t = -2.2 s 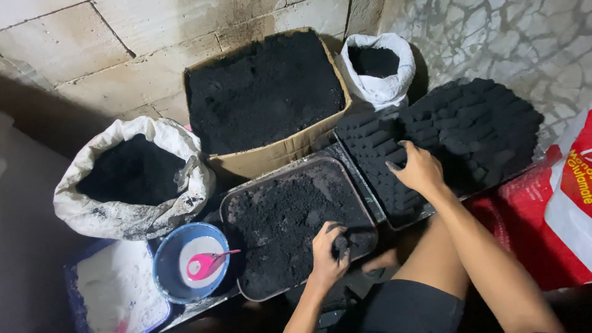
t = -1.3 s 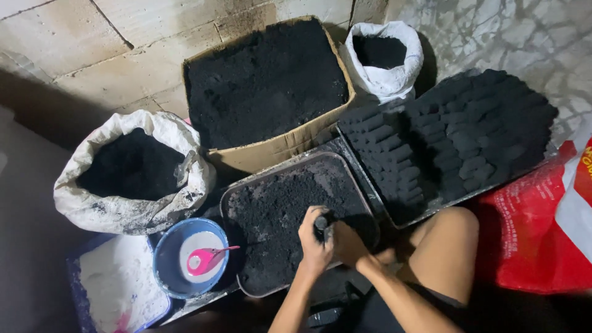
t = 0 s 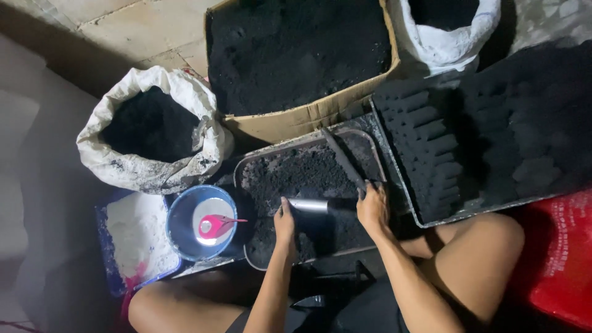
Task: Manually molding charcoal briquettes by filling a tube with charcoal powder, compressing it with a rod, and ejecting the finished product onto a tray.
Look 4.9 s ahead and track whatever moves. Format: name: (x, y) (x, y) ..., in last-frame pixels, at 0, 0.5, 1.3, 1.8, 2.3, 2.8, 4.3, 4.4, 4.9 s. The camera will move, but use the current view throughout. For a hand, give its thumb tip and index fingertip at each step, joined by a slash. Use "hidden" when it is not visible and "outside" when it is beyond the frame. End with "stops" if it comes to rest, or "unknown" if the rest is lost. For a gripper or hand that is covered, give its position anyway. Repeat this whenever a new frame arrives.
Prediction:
short metal tube mold: (308, 205) (328, 198) (382, 182) (349, 191) (349, 188) (322, 189) (314, 197) stops
left hand: (283, 200)/(286, 208) (309, 192)/(311, 200) (331, 196)/(335, 175) (308, 213)/(306, 188) (295, 200)/(288, 178) (294, 213)/(289, 198) (304, 204)/(299, 179) (304, 204)/(301, 179) (304, 201)/(302, 186)
right hand: (360, 190)/(366, 182) (329, 195)/(333, 187) (369, 174)/(384, 165) (333, 193)/(352, 174) (333, 194)/(345, 181) (312, 197)/(324, 185) (310, 204)/(317, 184) stops

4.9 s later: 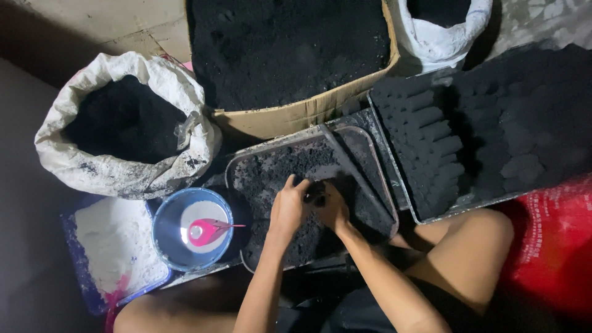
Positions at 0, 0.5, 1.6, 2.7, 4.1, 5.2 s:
left hand: (312, 203)/(310, 187) (316, 196)/(306, 172) (327, 212)/(307, 176) (302, 220)/(274, 186) (299, 204)/(306, 169) (319, 214)/(311, 189)
right hand: (311, 203)/(319, 184) (314, 197)/(317, 181) (312, 198)/(317, 184) (306, 197)/(320, 186) (310, 204)/(322, 183) (321, 190)/(322, 185)

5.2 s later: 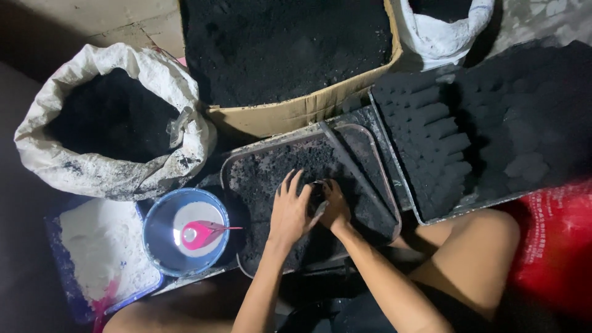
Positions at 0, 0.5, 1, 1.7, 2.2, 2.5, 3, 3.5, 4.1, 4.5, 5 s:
dark tamping rod: (357, 171) (357, 171) (357, 171) (357, 171) (357, 171) (358, 169) (356, 172) (381, 188) (410, 185) (395, 191) (357, 178)
left hand: (320, 215)/(311, 189) (322, 217)/(302, 174) (297, 210)/(296, 193) (280, 216)/(260, 193) (271, 208)/(261, 190) (277, 208)/(263, 189) stops
right hand: (321, 190)/(322, 184) (311, 202)/(319, 182) (310, 199)/(320, 184) (312, 213)/(327, 204) (282, 219)/(279, 200) (352, 199)/(362, 186) (361, 200)/(355, 179) (372, 198)/(366, 184) (424, 175)/(426, 166) (393, 183)/(376, 179) (329, 168)/(333, 158)

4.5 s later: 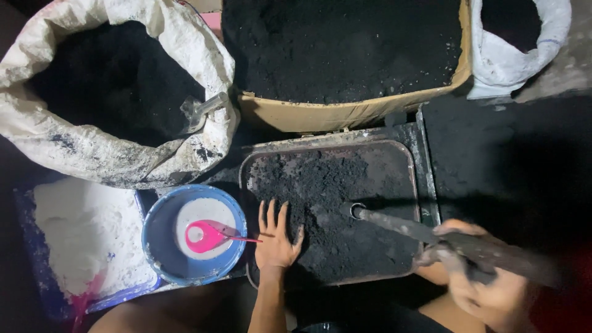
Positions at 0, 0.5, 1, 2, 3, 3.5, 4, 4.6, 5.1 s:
dark tamping rod: (449, 242) (425, 232) (404, 224) (403, 225) (413, 232) (393, 222) (394, 215) (397, 230) (403, 221)
left hand: (301, 226)/(286, 202) (301, 227)/(285, 202) (317, 237)/(299, 207) (356, 230)/(359, 202) (352, 225)/(355, 199) (355, 229)/(357, 200) stops
right hand: (475, 253)/(446, 237) (425, 238)/(432, 227) (484, 241)/(447, 247) (442, 244)/(447, 265) (508, 274)/(484, 299) (451, 223)/(418, 249) (479, 211)/(435, 236) (439, 264)/(456, 290) (453, 243)/(455, 263)

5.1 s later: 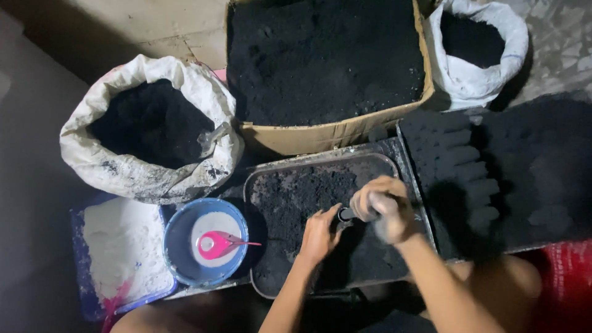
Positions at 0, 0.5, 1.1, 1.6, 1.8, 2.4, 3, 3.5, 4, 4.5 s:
dark tamping rod: (364, 209) (374, 221) (361, 212) (370, 215) (373, 226) (368, 221) (367, 218) (370, 231) (370, 219) (381, 231)
left hand: (340, 231)/(341, 204) (339, 230)/(342, 205) (338, 228)/(342, 202) (339, 228)/(341, 203) (343, 229)/(342, 204) (341, 228)/(347, 210) (355, 219)/(354, 218) stops
right hand: (366, 200)/(380, 222) (391, 189)/(386, 224) (369, 184)/(361, 210) (391, 186)/(377, 209) (380, 204)/(372, 227) (359, 209)/(370, 228) (377, 190)/(367, 218) (356, 221)/(386, 244) (381, 194)/(372, 221) (384, 204)/(383, 238)

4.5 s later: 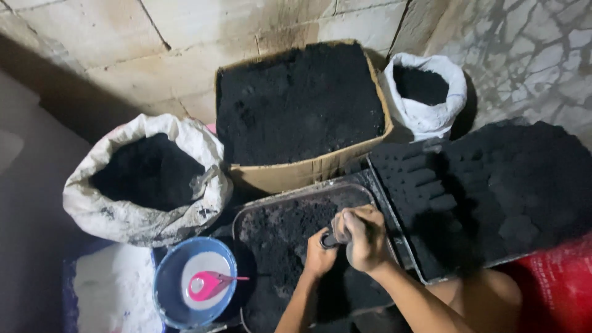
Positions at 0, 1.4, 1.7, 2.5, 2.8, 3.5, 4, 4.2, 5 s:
dark tamping rod: (341, 234) (401, 262) (398, 262) (412, 277) (413, 279) (416, 283) (418, 278) (416, 273) (329, 254)
left hand: (335, 240)/(334, 243) (336, 238)/(327, 249) (338, 243)/(328, 243) (283, 276)/(278, 257) (322, 258)/(313, 247) (326, 256)/(322, 232) (319, 282)/(304, 252) (314, 301)/(296, 271) (305, 299)/(293, 272)
right hand: (340, 209)/(345, 241) (426, 249)/(423, 272) (412, 244)/(409, 266) (426, 245)/(419, 272) (430, 247)/(423, 273) (437, 249)/(429, 279) (449, 242)/(440, 271) (450, 233)/(438, 259) (351, 219)/(355, 247)

